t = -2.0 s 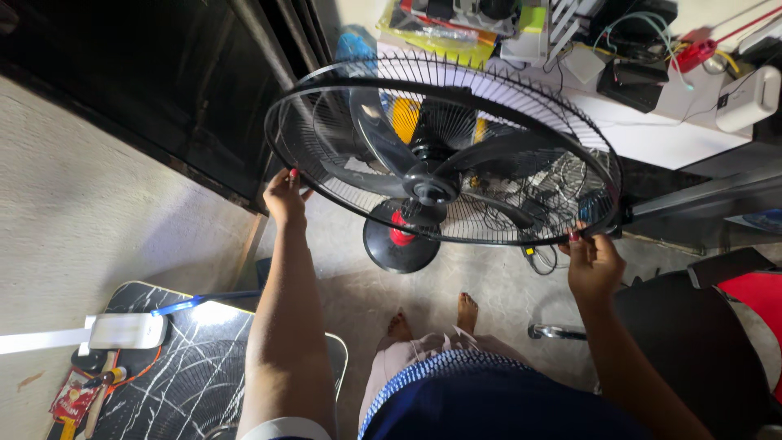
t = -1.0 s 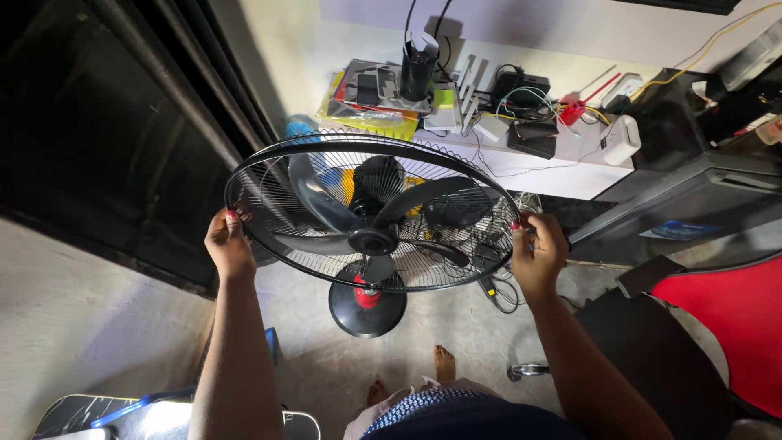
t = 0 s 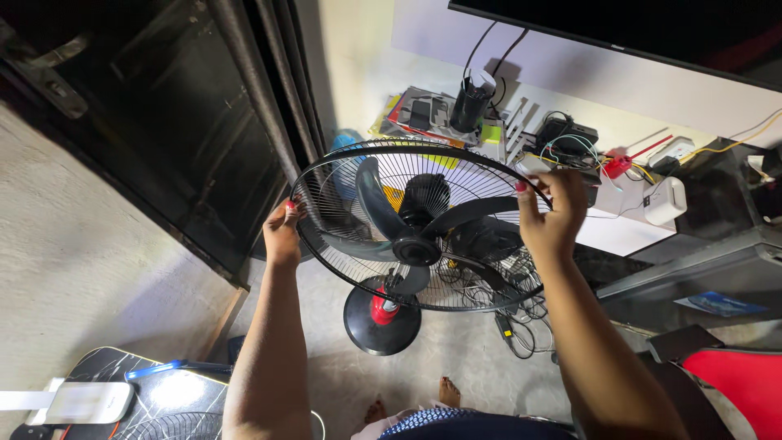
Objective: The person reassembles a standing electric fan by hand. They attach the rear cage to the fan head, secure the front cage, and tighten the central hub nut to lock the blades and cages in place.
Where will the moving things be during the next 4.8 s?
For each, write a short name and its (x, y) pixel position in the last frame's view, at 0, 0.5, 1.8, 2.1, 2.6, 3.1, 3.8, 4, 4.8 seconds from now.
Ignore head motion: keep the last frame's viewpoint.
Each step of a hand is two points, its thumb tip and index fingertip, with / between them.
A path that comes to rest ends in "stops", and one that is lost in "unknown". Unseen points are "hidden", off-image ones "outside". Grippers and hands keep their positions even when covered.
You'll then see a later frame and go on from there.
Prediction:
black and red standing fan: (417, 241) (419, 240) (413, 250) (413, 249) (412, 247) (405, 232) (394, 231) stops
left hand: (292, 204)/(299, 195) (295, 205)/(299, 196) (297, 206)/(304, 202) (302, 209)/(298, 203) (299, 218)/(292, 216) (338, 265)/(340, 265) (391, 293)/(387, 289) (387, 294)/(381, 289) (431, 298)/(428, 298)
right hand: (518, 182)/(529, 179) (467, 157)/(471, 144) (398, 154)/(410, 149) (402, 161)/(406, 147) (405, 160)/(409, 150) (547, 204)/(543, 194) (514, 265)/(513, 256) (511, 266)/(511, 260) (501, 283)/(508, 282)

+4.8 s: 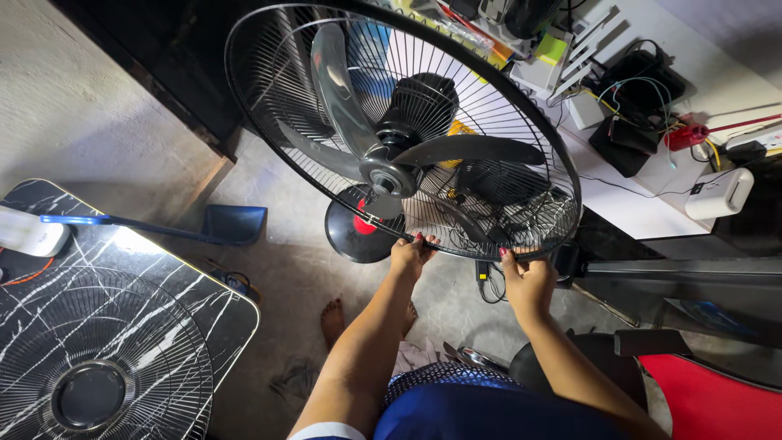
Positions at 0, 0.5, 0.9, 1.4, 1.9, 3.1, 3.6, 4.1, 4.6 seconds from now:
black and red standing fan: (395, 161) (404, 160) (415, 174) (408, 177) (408, 163) stops
front wire fan cage with Century badge: (92, 394) (92, 394) (92, 394) (92, 394) (92, 394) (92, 394) (92, 394) (92, 394) outside
left hand: (420, 237)/(417, 236) (386, 251)/(388, 250) (335, 278)/(337, 280) (292, 325)/(299, 321) (322, 387)/(327, 383) outside outside outside outside
right hand: (505, 253)/(512, 255) (500, 244)/(498, 233) (484, 261)/(495, 249) (499, 279)/(509, 266) (477, 314)/(483, 294) (329, 424)/(333, 403) (336, 408)/(340, 394) outside outside

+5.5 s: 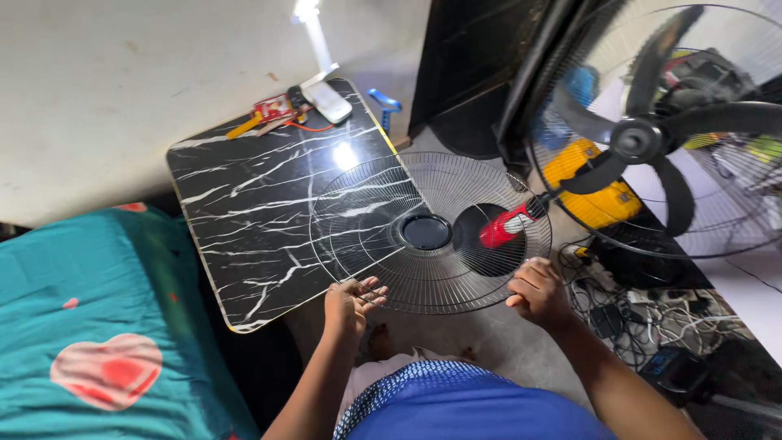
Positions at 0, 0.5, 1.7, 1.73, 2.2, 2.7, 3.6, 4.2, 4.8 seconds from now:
front wire fan cage with Century badge: (426, 232) (521, 250) (615, 210) (616, 207) (612, 198) (614, 205) (605, 198) (605, 198) (593, 197)
left hand: (359, 287)/(363, 282) (455, 231)/(454, 240) (514, 148)/(506, 145) (518, 144)/(508, 140) (542, 105)/(538, 106) (562, 103)/(555, 104) (565, 102)/(548, 106) (568, 101)/(552, 105) (564, 109)/(554, 115)
right hand: (502, 300)/(514, 288) (624, 294)/(628, 299) outside outside outside outside/(767, 304) (762, 301)/(762, 301) (753, 305)/(756, 302) (739, 300)/(728, 297)

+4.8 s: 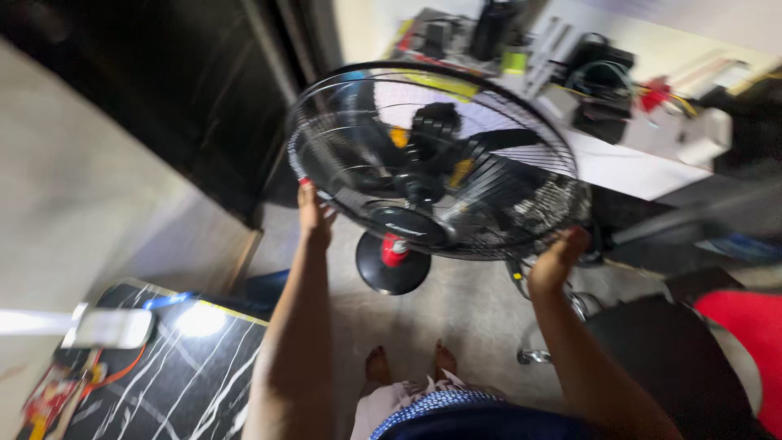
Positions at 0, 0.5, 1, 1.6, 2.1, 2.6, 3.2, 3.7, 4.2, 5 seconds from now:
black and red standing fan: (425, 174) (420, 167) (416, 168) (419, 176) (439, 185) (438, 185) (434, 181) (420, 178) (407, 176) (420, 182)
front wire fan cage with Century badge: (408, 224) (401, 211) (395, 209) (406, 220) (411, 221) (408, 217) (410, 217) (415, 226) (397, 224) (402, 224)
left hand: (305, 183)/(309, 180) (298, 169)/(304, 171) (296, 165)/(298, 166) (370, 138)/(333, 107) (520, 150)/(500, 90) (501, 135)/(494, 88) (503, 140)/(493, 83) (461, 172)/(411, 115) (393, 266)/(418, 258) (377, 246)/(389, 234)
right hand: (578, 233)/(570, 230) (566, 221)/(551, 213) (555, 221)/(550, 222) (562, 220)/(549, 208) (559, 225)/(554, 224) (554, 227)/(544, 223) (502, 251)/(529, 216) (504, 256)/(528, 214) (502, 256)/(512, 218) (507, 263)/(507, 246)

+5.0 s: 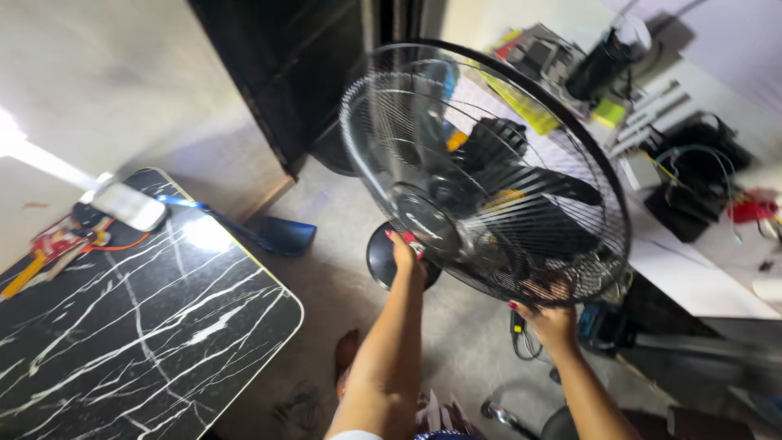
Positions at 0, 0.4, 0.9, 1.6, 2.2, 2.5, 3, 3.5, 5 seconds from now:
black and red standing fan: (464, 186) (478, 204) (483, 195) (504, 201) (464, 197) (466, 199) (463, 201) (459, 170) (456, 178)
front wire fan cage with Century badge: (426, 220) (436, 248) (433, 230) (456, 229) (423, 224) (428, 233) (438, 251) (433, 220) (473, 232)
left hand: (393, 231)/(410, 224) (335, 103)/(345, 96) (349, 51)/(372, 78) (356, 119)/(381, 127) (353, 38)/(375, 57) (398, 47)/(417, 41) (389, 81)/(389, 64) (331, 223)/(329, 223) (342, 192)/(309, 174)
right hand: (514, 305)/(523, 288) (595, 307)/(643, 265) (456, 128)/(494, 50) (499, 122)/(529, 52) (450, 129)/(490, 53) (497, 148)/(561, 81) (561, 251)/(635, 185) (581, 234)/(642, 168) (636, 175)/(652, 125)

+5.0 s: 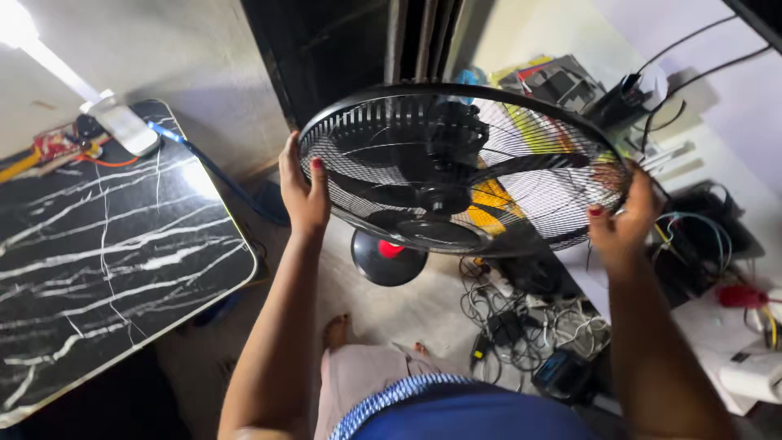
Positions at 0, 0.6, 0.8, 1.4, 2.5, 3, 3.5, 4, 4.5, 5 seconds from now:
left hand: (318, 157)/(293, 133) (327, 198)/(276, 174) (304, 237)/(293, 233) (363, 318)/(366, 318) (369, 297)/(371, 296) (376, 299)/(376, 299) (375, 303)/(381, 305) (364, 310)/(376, 311) (356, 316)/(364, 320) (357, 321)/(363, 325)
right hand: (592, 206)/(620, 165) (590, 224)/(633, 190) (554, 263)/(604, 253) (406, 323)/(414, 316) (404, 253)/(419, 240) (401, 251)/(413, 238) (414, 318)/(419, 305) (430, 327)/(432, 315) (421, 329)/(421, 319) (416, 338)/(416, 328)

